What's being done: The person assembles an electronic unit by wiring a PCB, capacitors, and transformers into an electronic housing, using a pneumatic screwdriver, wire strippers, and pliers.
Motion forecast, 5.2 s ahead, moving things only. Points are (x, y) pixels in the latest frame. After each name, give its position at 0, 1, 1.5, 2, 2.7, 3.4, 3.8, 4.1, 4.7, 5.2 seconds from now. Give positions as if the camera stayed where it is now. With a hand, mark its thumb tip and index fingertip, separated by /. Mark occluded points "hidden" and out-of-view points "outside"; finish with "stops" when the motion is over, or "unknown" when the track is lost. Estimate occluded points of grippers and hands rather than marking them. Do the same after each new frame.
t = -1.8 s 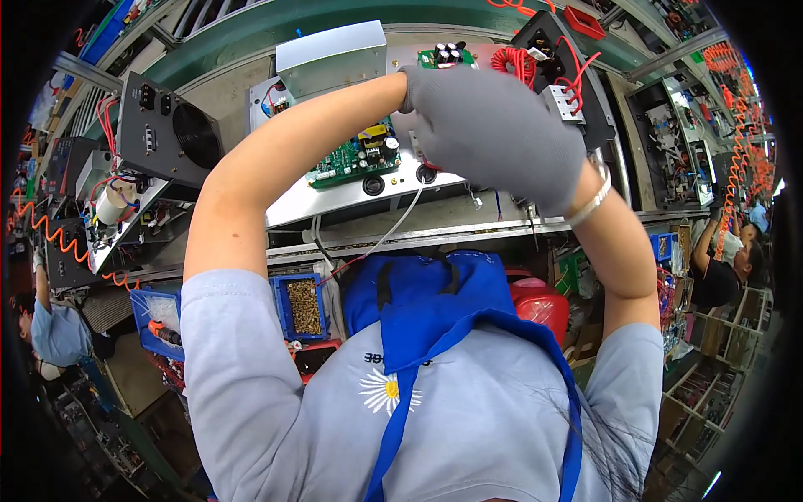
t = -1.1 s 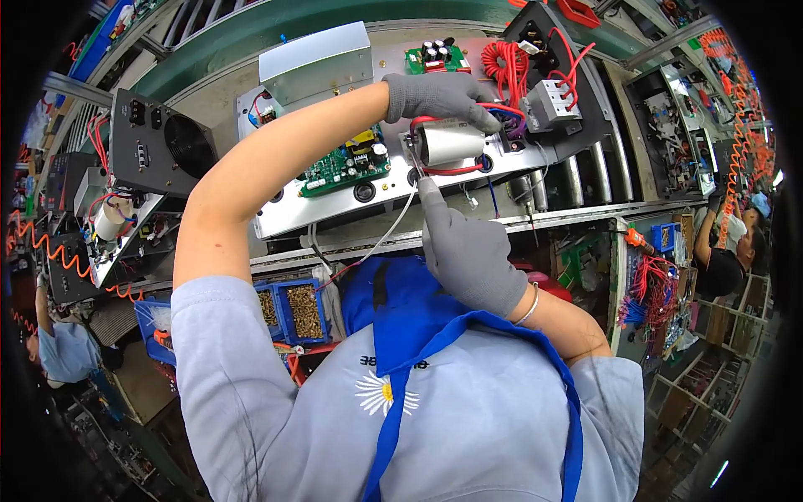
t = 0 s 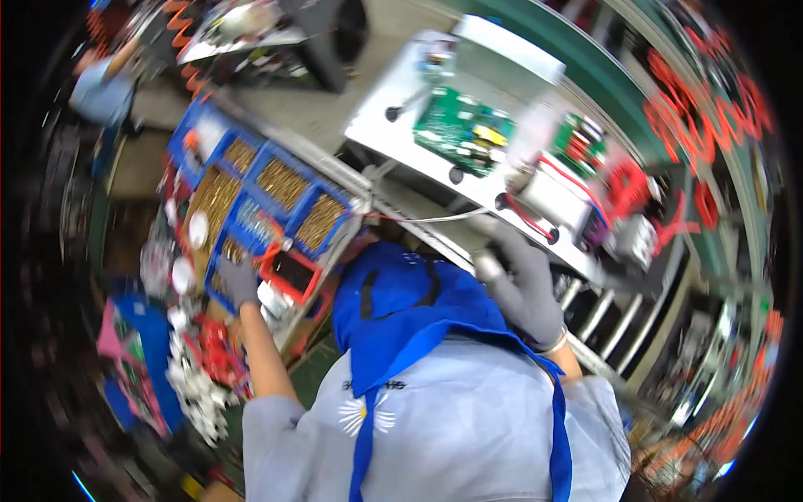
metal electronic housing: (514, 169) (516, 151) (505, 154) (482, 155) (545, 178) (552, 185) stops
red plastic stool: hidden (475, 385) (445, 382) hidden hidden hidden hidden hidden hidden hidden
left hand: (249, 246)/(232, 246) (357, 101)/(362, 97) (346, 118)/(355, 106) (337, 117)/(339, 104) (373, 127)/(369, 120) (398, 167)/(380, 138) (488, 308)/(498, 295) (442, 277)/(451, 269) outside outside
right hand: (487, 259)/(481, 227) (487, 394)/(481, 393) (461, 389)/(455, 389) (459, 362)/(455, 364) (577, 344)/(577, 327) (545, 326)/(552, 329) (538, 289)/(529, 273) (524, 310)/(525, 308) (564, 229)/(593, 201) (567, 229)/(586, 218)

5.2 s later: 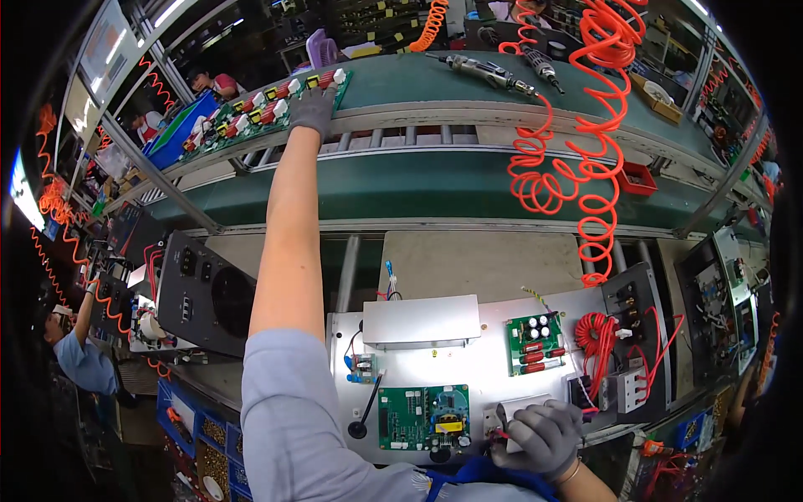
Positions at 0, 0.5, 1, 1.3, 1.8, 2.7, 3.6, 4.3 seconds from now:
green circuit board with red capacitors: (326, 85) (388, 85) outside outside outside outside (508, 462) (506, 455)
green circuit board with red capacitors: (294, 92) (329, 85) outside outside outside (272, 501) stops
left hand: (327, 117)/(336, 83) (317, 81)/(317, 57) outside outside/(414, 499) outside/(266, 500) outside/(453, 482) (511, 462)/(496, 436) (480, 440)/(475, 421)
right hand: (502, 440)/(511, 429) (504, 437)/(513, 422) outside/(542, 477) (476, 501)/(481, 482) outside/(482, 487) outside (524, 418)/(511, 413) (530, 430)/(523, 416)

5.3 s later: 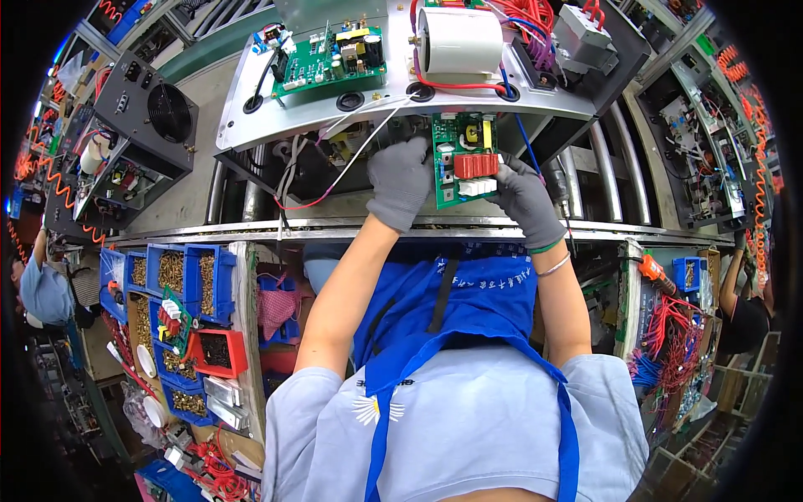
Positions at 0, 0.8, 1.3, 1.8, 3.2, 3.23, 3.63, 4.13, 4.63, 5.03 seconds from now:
green circuit board with red capacitors: (465, 159) (456, 157) (443, 158) (449, 158) (455, 158) (455, 158) (457, 158) (451, 159) (458, 155) (456, 152)
thin white wire with red end: (355, 156) (355, 156) (355, 156) (363, 141) (328, 103) (327, 104) (311, 70) (320, 95) stops
left hand: (431, 152)/(423, 158) (423, 152)/(418, 151) (397, 168)/(389, 144) (414, 159)/(411, 137) (310, 113)/(301, 93) (312, 118)/(304, 102) (222, 63)/(210, 55) (143, 88)/(135, 59) (446, 162)/(433, 141) (444, 154)/(433, 144)
right hand: (498, 162)/(486, 154) (488, 163)/(477, 152) (477, 163)/(468, 150) (479, 162)/(472, 148) (485, 167)/(476, 152) (485, 166)/(476, 152) (487, 166)/(480, 151) (482, 165)/(473, 151) stops

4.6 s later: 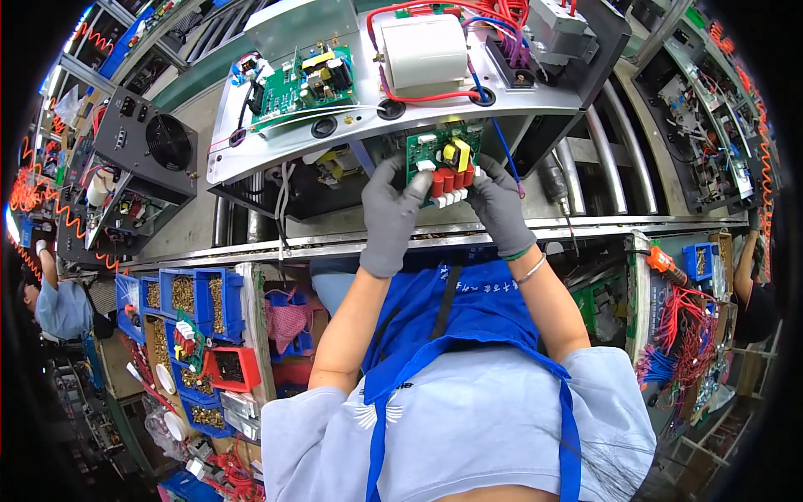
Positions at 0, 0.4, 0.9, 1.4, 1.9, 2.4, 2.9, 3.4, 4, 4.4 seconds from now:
green circuit board with red capacitors: (443, 164) (441, 162) (437, 156) (424, 154) (427, 143) (427, 141) (418, 148) stops
thick white cable with ring terminal: (280, 198) (280, 198) (280, 198) (280, 198) (280, 198) (280, 198) hidden hidden (397, 226) (368, 215)
thick white cable with ring terminal: hidden hidden hidden hidden hidden hidden hidden hidden (386, 222) (401, 266)
left hand: (431, 173)/(417, 153) (426, 166)/(417, 155) (423, 190)/(408, 172) (420, 175)/(429, 168) (424, 164)/(431, 154) (424, 164)/(426, 158) (302, 170)/(288, 156) (280, 156)/(274, 165) (359, 180)/(374, 188) (340, 165)/(367, 165)
right hand: (476, 168)/(467, 155) (471, 168)/(462, 155) (466, 162)/(467, 148) (468, 175)/(485, 143) (464, 170)/(466, 148) (453, 169)/(461, 147) (455, 231)/(454, 204) (455, 235)/(449, 213) (422, 214)/(401, 211) (364, 244)/(364, 237)

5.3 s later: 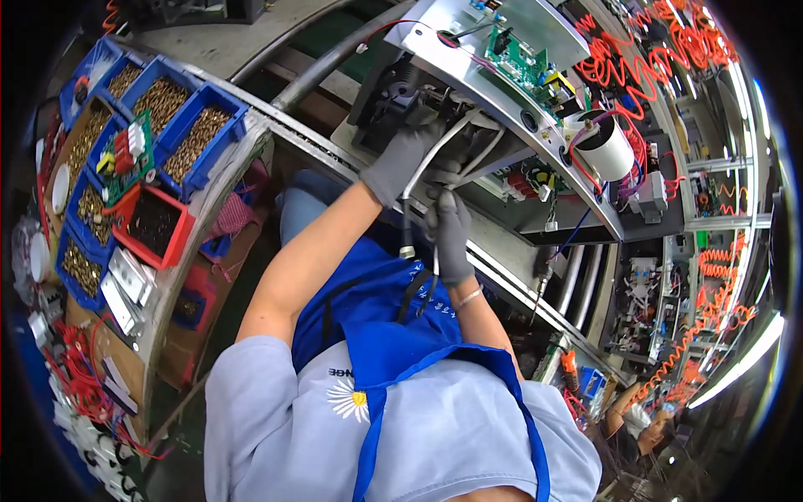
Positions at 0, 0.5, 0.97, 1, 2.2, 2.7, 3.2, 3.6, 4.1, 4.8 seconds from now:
thick white cable with ring terminal: (458, 179) (419, 225) (444, 192) (445, 197) (439, 198) (416, 133) (425, 125) (441, 139) (482, 184) (500, 232)
left hand: (451, 133)/(452, 136) (466, 141)/(450, 114) (462, 160)/(436, 116) (461, 178)/(431, 136) (448, 249)/(438, 261) (397, 146)/(398, 157) (436, 141)/(429, 143) (450, 155)/(442, 147) (475, 160)/(466, 155) (489, 200)/(484, 159)
right hand: (453, 194)/(437, 198) (432, 182)/(409, 194) (433, 221)/(413, 233) (434, 235)/(415, 244) (444, 284)/(437, 282) (471, 208)/(465, 202) (458, 174)/(456, 165) (492, 194)/(490, 191) (516, 227)/(513, 223) (541, 249)/(528, 246)

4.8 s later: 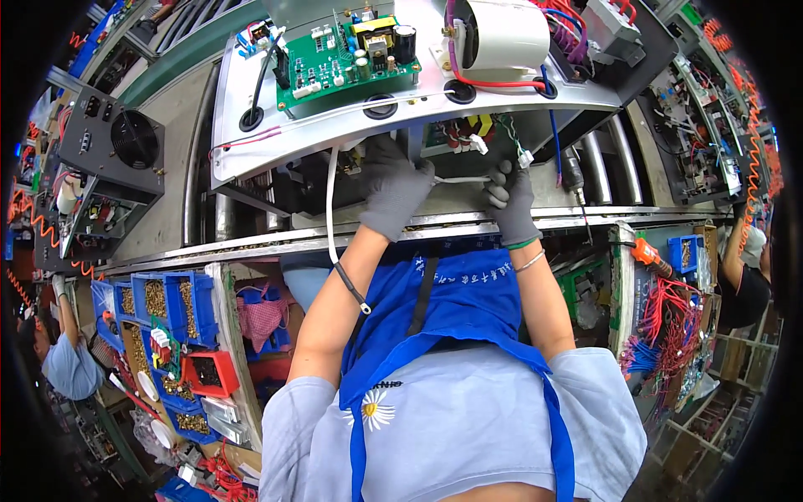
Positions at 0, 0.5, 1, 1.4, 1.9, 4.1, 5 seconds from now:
thick white cable with ring terminal: (330, 220) (330, 220) (308, 236) (319, 208) (329, 185) (362, 206) (356, 211)
thick white cable with ring terminal: (458, 179) (429, 160) (396, 171) stops
black ring coil with red wires: hidden hidden hidden hidden hidden (773, 245) (401, 255)
left hand: (419, 162)/(376, 137) (401, 165)/(354, 132) (300, 175)/(326, 165) (335, 173)/(323, 177) (319, 176)/(309, 171) (373, 218)/(381, 218) (368, 215)/(389, 214)
right hand: (523, 155)/(504, 164) (460, 164)/(463, 156) (469, 177)/(473, 161) (469, 213)/(472, 193) (669, 330)/(674, 332) (765, 266)/(775, 229) (445, 261)/(426, 234)

